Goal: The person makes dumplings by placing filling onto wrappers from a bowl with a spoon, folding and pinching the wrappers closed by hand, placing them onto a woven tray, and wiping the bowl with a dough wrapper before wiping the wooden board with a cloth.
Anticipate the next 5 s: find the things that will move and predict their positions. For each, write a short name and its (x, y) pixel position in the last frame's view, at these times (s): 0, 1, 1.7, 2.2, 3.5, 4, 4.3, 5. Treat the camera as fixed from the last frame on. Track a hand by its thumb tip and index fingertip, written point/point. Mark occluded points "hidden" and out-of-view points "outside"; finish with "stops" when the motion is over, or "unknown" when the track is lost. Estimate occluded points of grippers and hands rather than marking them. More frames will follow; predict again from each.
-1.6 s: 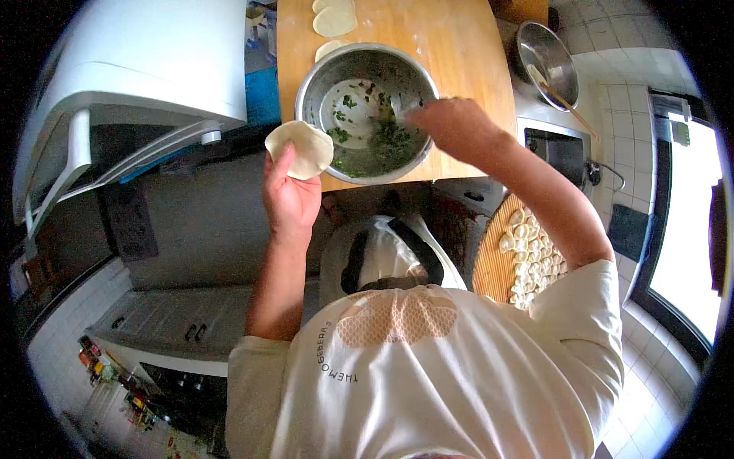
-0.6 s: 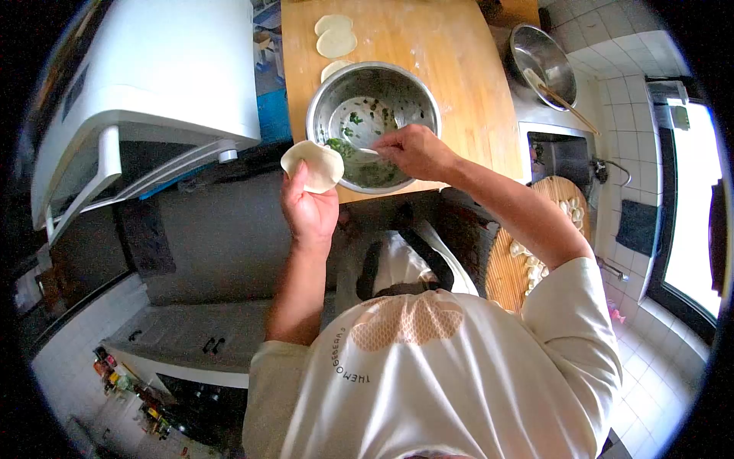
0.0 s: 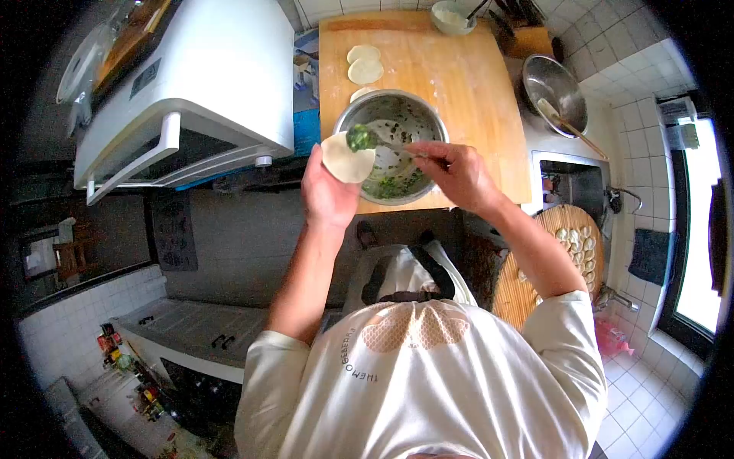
metal spoon: (385, 143) (419, 148) (408, 169) (391, 169) (397, 165) hidden hidden hidden
round dumpling wrapper: (347, 158) (340, 141) (323, 163) (317, 162) (366, 169) (379, 176) (375, 172) (386, 172)
left hand: (314, 146)/(341, 134) (302, 138)/(335, 122) (289, 160)/(315, 145) (280, 162)/(309, 144) (346, 157)/(362, 148) (364, 159)/(388, 152) (379, 169)/(392, 153) (398, 179)/(394, 157)
right hand: (420, 160)/(410, 150) (445, 166)/(435, 151) (436, 166)/(433, 167) (418, 169)/(416, 171) (425, 190)/(412, 168) (392, 171)/(383, 159) (389, 164)/(385, 154) (397, 184)/(378, 138)

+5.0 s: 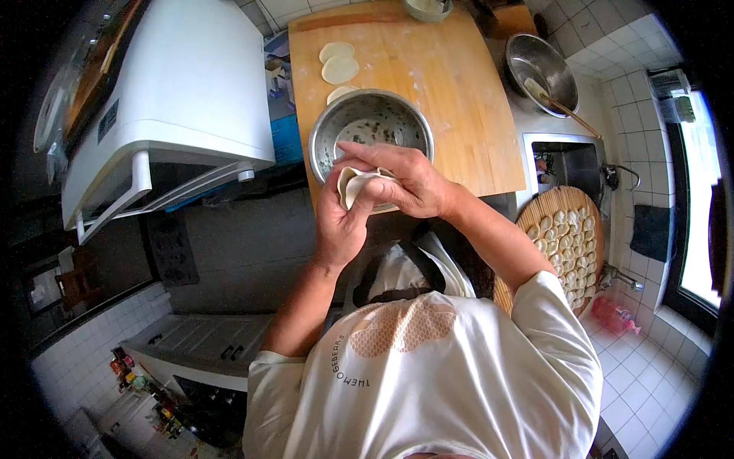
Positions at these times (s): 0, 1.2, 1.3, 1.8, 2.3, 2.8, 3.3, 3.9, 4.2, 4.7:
round dumpling wrapper: (360, 184) (364, 174) (366, 174) (399, 221) (413, 244) (400, 191) hidden hidden hidden (547, 275)
left hand: (373, 189)/(368, 165) (343, 146)/(378, 157) (347, 144)/(380, 157) (386, 187)/(395, 204) (404, 206)/(411, 218) (348, 162)/(411, 154) (386, 162)/(431, 165) (424, 155)/(466, 176) (468, 161)/(493, 185) (553, 239)/(541, 250)
right hand: (371, 197)/(348, 148) (361, 149)/(330, 142) (361, 149)/(331, 143) (398, 192)/(355, 185) (416, 214)/(373, 204) (393, 216)/(403, 156) (419, 223)/(417, 208) (440, 224)/(439, 213) (466, 225)/(467, 216) (553, 279)/(549, 273)

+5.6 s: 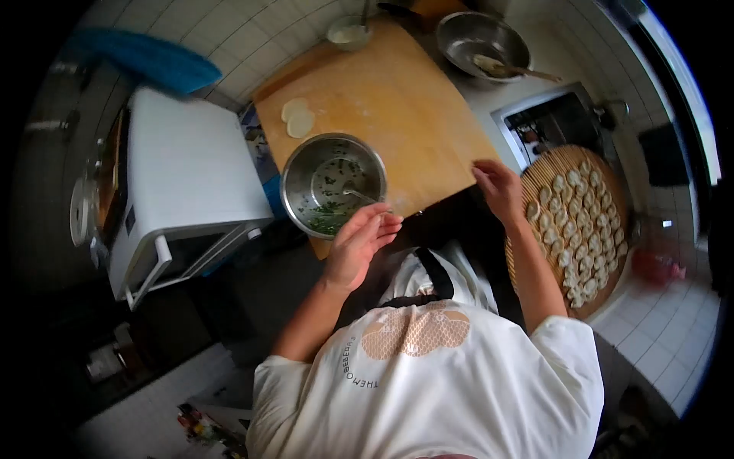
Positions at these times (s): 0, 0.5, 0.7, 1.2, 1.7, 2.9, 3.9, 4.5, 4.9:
metal spoon: (360, 194) (360, 194) (360, 194) (360, 194) (360, 194) (327, 209) (353, 220) (348, 213) (348, 197)
round dumpling wrapper: (300, 123) (300, 123) (300, 124) (287, 128) (228, 171) (289, 236) stops
left hand: (375, 220)/(389, 209) (298, 270)/(308, 258) (288, 264)/(300, 255) (261, 209)/(270, 201) (254, 165)/(252, 156) (279, 239)/(277, 227) stops
right hand: (475, 172)/(476, 166) (310, 113)/(321, 108) (313, 116)/(324, 107) (298, 119)/(301, 114) (237, 162)/(235, 157) (347, 218)/(355, 218) (382, 214)/(363, 213) (378, 202)/(357, 202) (372, 184)/(361, 185)

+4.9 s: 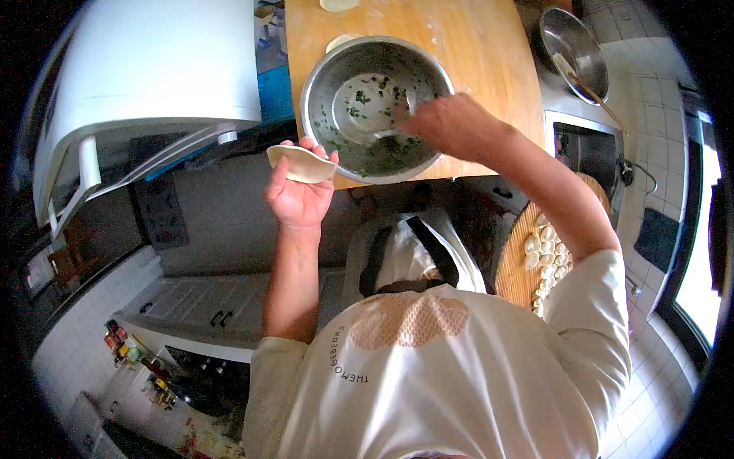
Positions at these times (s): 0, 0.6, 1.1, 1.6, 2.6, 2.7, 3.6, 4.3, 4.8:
metal spoon: (390, 131) (389, 100) (405, 108) (405, 108) (413, 131) (413, 120) (391, 131) (420, 105) (416, 121)
left hand: (276, 162)/(282, 145) (279, 156)/(290, 132) (288, 159)/(300, 131) (286, 160)/(299, 130) (282, 169)/(296, 141) (281, 166)/(294, 138) (283, 166)/(295, 137) (291, 167)/(301, 138) (294, 167)/(302, 140)
right hand: (431, 129)/(411, 123) (412, 89)/(391, 89) (433, 120)/(429, 108) (445, 113)/(425, 106) (452, 135)/(439, 133) (448, 113)/(439, 111) (432, 124)/(415, 122) (440, 106)/(430, 102) (444, 116)/(436, 113)

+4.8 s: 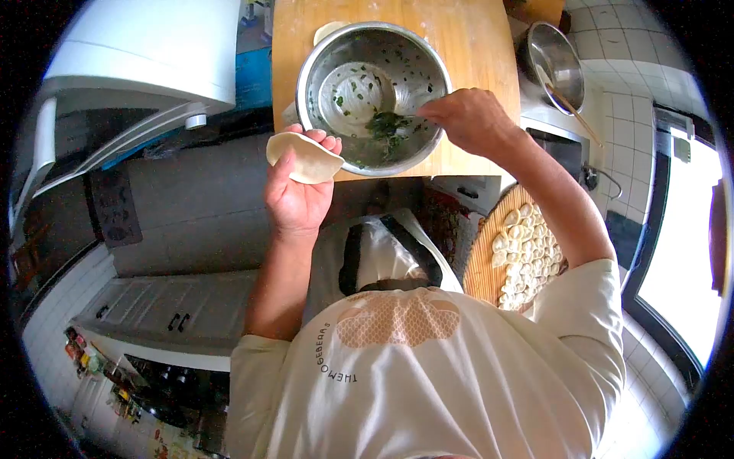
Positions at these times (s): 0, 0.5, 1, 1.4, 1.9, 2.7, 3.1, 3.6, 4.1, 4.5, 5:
metal spoon: (408, 117) (366, 133) (389, 122) (388, 142) (378, 138) (430, 110) (396, 138) (374, 126) (395, 132) (414, 114) (390, 138)
round dumpling wrapper: (305, 157) (306, 158) (322, 136) (336, 127) (328, 127) (312, 111) (306, 112) (292, 121) stops
left hand: (284, 154)/(294, 125) (277, 155)/(290, 126) (264, 119)/(317, 96) (280, 111)/(337, 88) (276, 118)/(328, 94) (250, 109)/(312, 74) (247, 111)/(305, 74) (237, 123)/(280, 89) (232, 129)/(275, 91) (231, 133)/(274, 91) (230, 135)/(272, 91)
right hand: (437, 115)/(428, 111) (395, 135)/(388, 137) (442, 156)/(431, 137) (445, 180)/(431, 160) (440, 175)/(424, 157) (462, 159)/(453, 136) (449, 159)/(432, 153) (411, 129)/(384, 115) (446, 147)/(418, 130) (450, 129)/(428, 117) (428, 140)/(419, 136)

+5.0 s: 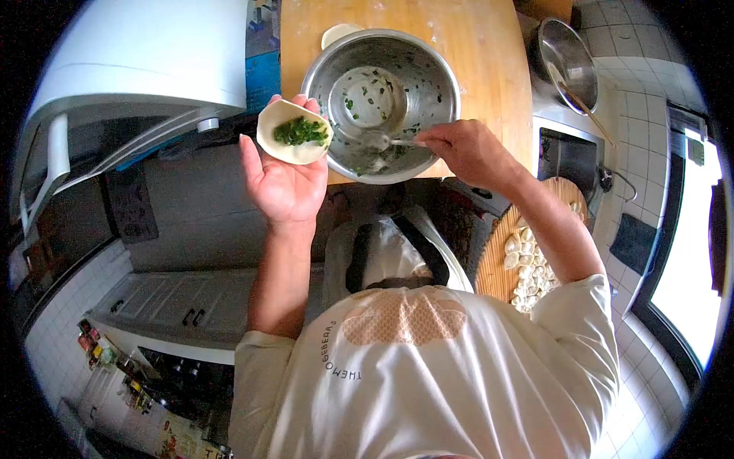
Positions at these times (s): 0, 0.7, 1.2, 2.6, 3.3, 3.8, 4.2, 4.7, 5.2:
metal spoon: (397, 141) (385, 123) (410, 137) hidden hidden hidden hidden hidden (372, 128)
round dumpling wrapper: (294, 132) (304, 139) (346, 127) (375, 165) (415, 150) (414, 158) (416, 135) (428, 214) hidden
left hand: (238, 142)/(276, 99) (241, 137)/(293, 101) (283, 113)/(345, 84) (353, 134)/(395, 128) (413, 159)/(415, 121) (442, 165)/(427, 124) (409, 148)/(407, 102) (417, 185)/(415, 174) (419, 212)/(432, 180)
right hand: (435, 143)/(427, 139) (452, 159)/(432, 142) (472, 189)/(456, 170) (390, 157)/(382, 140) (429, 237)/(387, 81) (446, 175)/(401, 82) (443, 149)/(404, 75) (443, 195)/(375, 153) (435, 191)/(377, 156)

